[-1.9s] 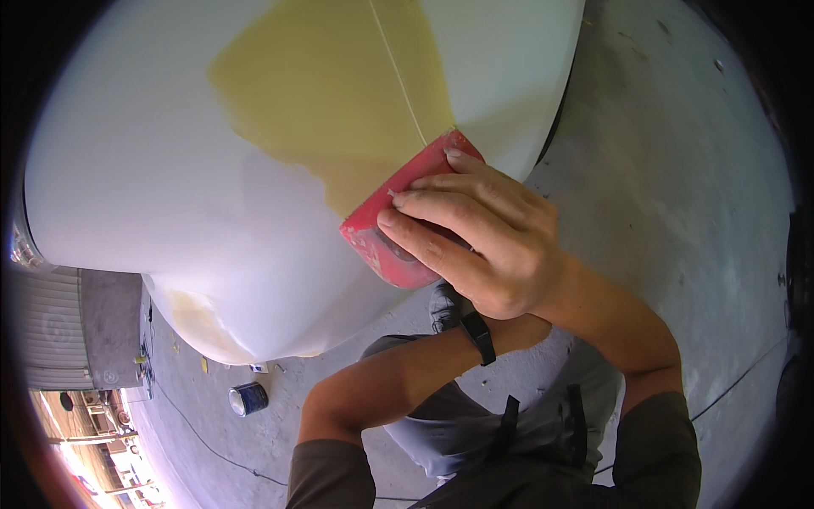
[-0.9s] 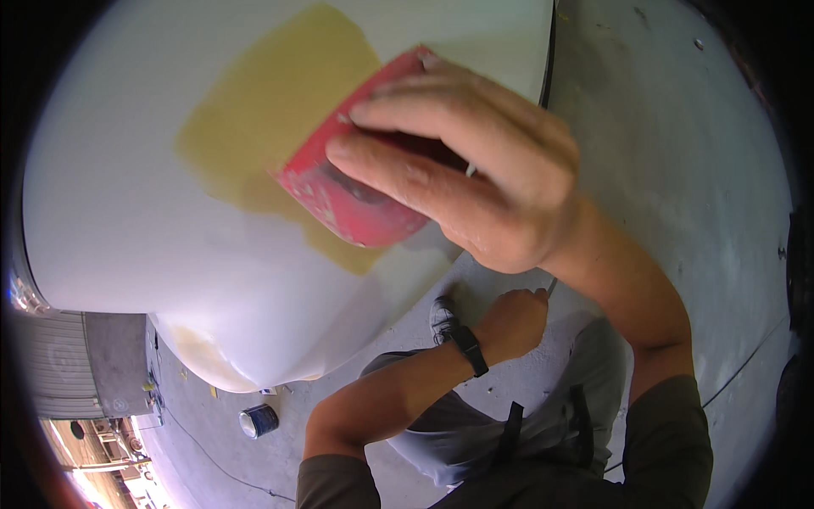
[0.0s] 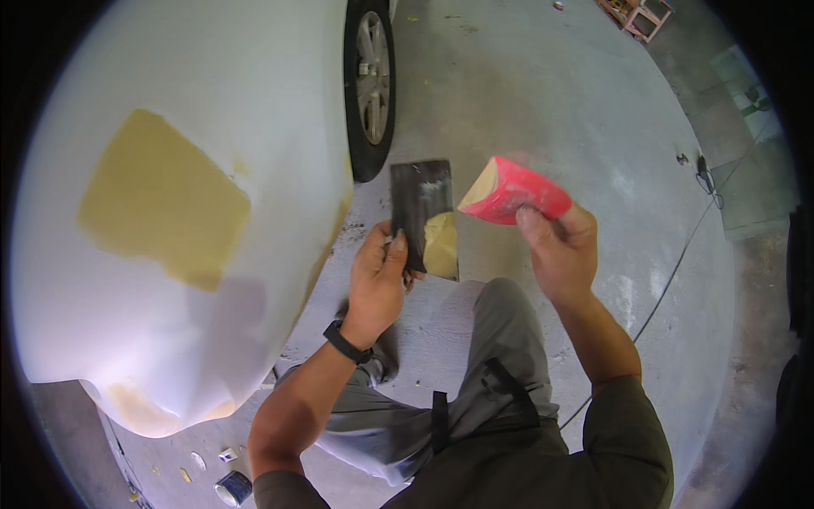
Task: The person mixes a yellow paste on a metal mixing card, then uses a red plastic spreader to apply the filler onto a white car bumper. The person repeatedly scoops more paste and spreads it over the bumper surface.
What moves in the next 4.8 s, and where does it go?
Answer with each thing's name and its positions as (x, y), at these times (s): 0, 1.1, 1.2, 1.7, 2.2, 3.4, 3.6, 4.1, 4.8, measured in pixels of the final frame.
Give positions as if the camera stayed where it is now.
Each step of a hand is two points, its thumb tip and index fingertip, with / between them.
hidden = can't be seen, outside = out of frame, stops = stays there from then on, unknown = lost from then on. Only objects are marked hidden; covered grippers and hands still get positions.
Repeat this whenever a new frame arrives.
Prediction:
red plastic spreader: (513, 192) (532, 241) (502, 239) (456, 156) (178, 153) (245, 98) (217, 90) (266, 146) (262, 111)
dark metal mixing card: (424, 219) (455, 198) (453, 188) (470, 251) (447, 264) (451, 266) (453, 266) (458, 278) (455, 269)
left hand: (401, 235)/(408, 225) (435, 227)/(441, 220) (441, 225)/(447, 222) (463, 259)/(459, 267) (442, 271)/(437, 274) stops
right hand: (515, 210)/(506, 178) (547, 256)/(530, 235) (528, 261)/(499, 237) (465, 170)/(447, 146) (202, 165)/(181, 134) (298, 86)/(261, 67) (266, 64)/(229, 58) (287, 169)/(260, 145) (300, 119)/(276, 90)

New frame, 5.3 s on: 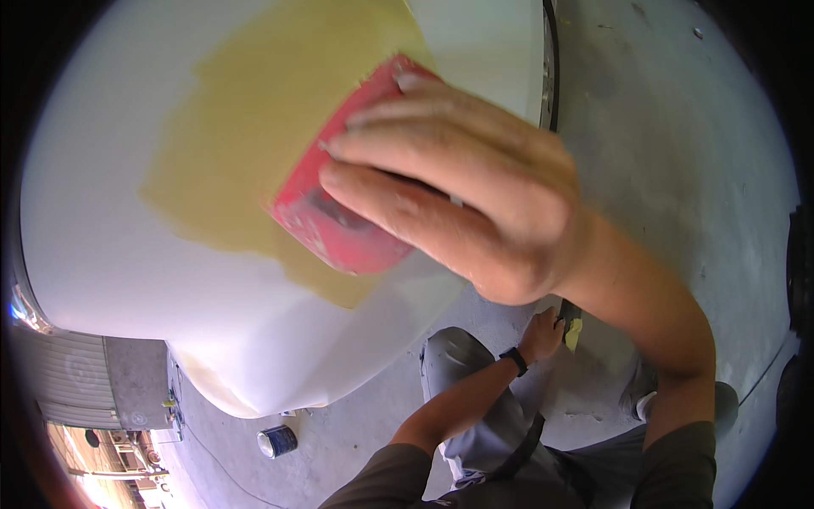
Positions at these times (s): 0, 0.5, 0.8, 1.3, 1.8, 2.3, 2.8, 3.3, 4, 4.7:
red plastic spreader: (350, 178) (436, 259) (414, 58) (384, 59) (444, 174) (378, 60) (424, 174) (457, 211) (439, 40) (480, 162)
right hand: (379, 211)/(360, 189) (459, 277)/(434, 257) (481, 62)/(431, 20) (424, 73)/(385, 40) (470, 208)/(448, 179) (457, 68)/(408, 31) (450, 209)/(423, 175) (492, 200)/(464, 179) (472, 57)/(446, 24) (495, 181)/(474, 154)

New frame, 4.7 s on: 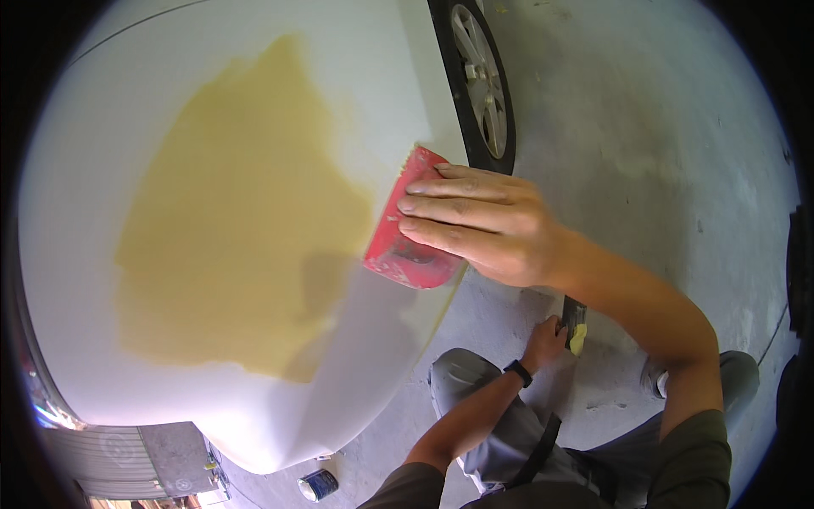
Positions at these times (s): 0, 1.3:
red plastic spreader: (413, 223) (434, 265)
right hand: (433, 236)/(404, 218) (470, 256)/(455, 239)

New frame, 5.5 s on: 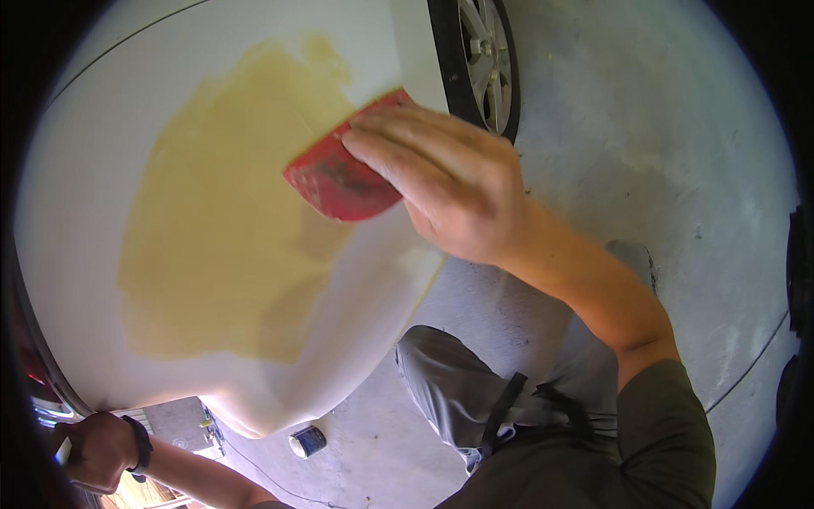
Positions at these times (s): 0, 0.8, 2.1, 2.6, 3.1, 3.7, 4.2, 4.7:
red plastic spreader: (346, 163) (211, 152) (449, 251) (418, 235) (467, 246) (574, 320) (575, 308) (573, 298)
dark metal mixing card: hidden hidden hidden hidden hidden (529, 302) (536, 297) (517, 287)
right hand: (390, 165)/(358, 138) (275, 131)/(254, 121) (453, 262)/(444, 247) (428, 233)/(419, 220) (470, 255)/(464, 243) (574, 335)/(576, 310) (579, 322)/(576, 303) (586, 305)/(574, 291)

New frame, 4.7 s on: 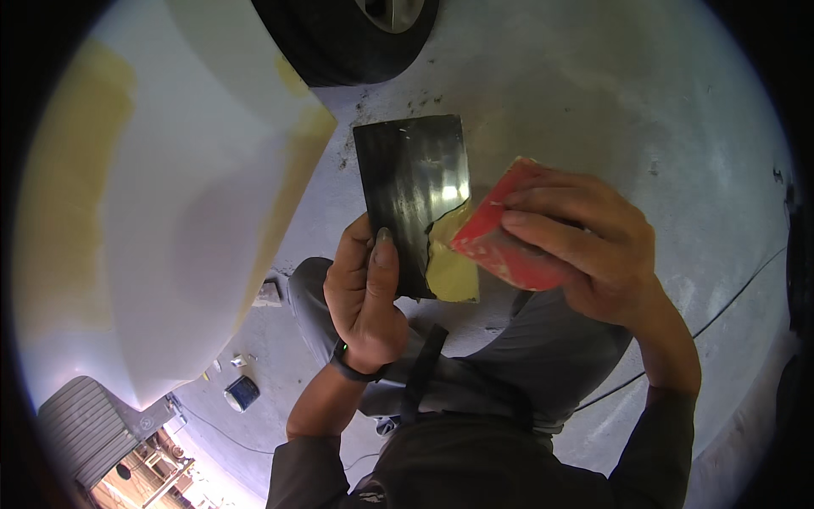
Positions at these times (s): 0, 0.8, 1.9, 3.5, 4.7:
red plastic spreader: (511, 229) (195, 106) (85, 277) (199, 8) (123, 290)
dark metal mixing card: (416, 206) hidden (497, 234) hidden (500, 233)
left hand: (379, 246)/(389, 207) (447, 219)/(441, 205) (483, 225)/(481, 225) stops
right hand: (533, 241)/(513, 217) (199, 136)/(205, 110) (125, 300)/(74, 251) (190, 49)/(212, 24) (154, 318)/(119, 292)

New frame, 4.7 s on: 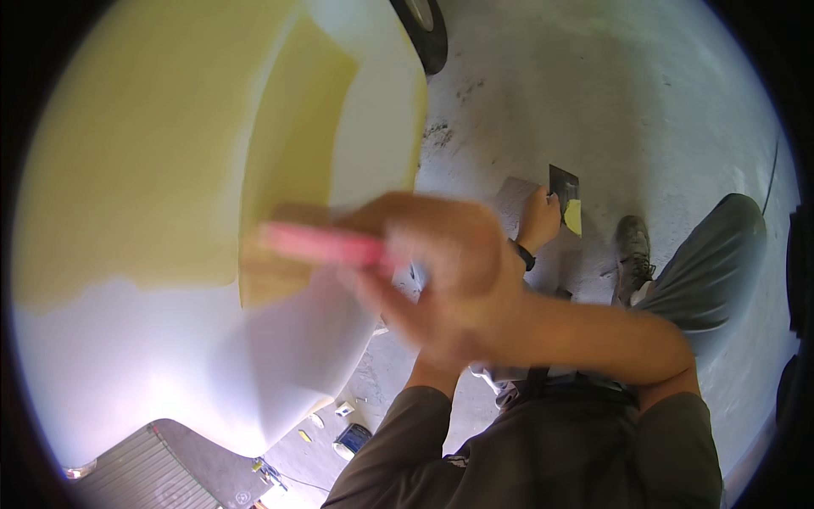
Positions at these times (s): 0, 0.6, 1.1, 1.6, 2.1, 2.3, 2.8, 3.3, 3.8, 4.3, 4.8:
red plastic spreader: (324, 244) (367, 136) (362, 334) (565, 207) (445, 98) (364, 73) (365, 59) (333, 155) (305, 322) (372, 89) (325, 273)
dark metal mixing card: (565, 199) (563, 200) (565, 195) (528, 182) (518, 190) (526, 163) (526, 179) (525, 192) (527, 190) (524, 173) (526, 189)
left hand: (554, 193)/(553, 197) (552, 192)/(547, 200) (552, 193)/(548, 191) (507, 192)/(510, 177) (503, 184)/(506, 175) (523, 199)/(522, 182) (529, 204)/(522, 178) (513, 190)/(508, 194) stops
right hand: (360, 270)/(324, 243) (379, 159)/(360, 128) (397, 337)/(382, 313) (597, 219)/(576, 202) (474, 107)/(460, 101) (377, 89)/(369, 82) (376, 75)/(371, 71) (346, 165)/(324, 145) (344, 313)/(315, 296) (386, 112)/(378, 105) (352, 282)/(326, 248)

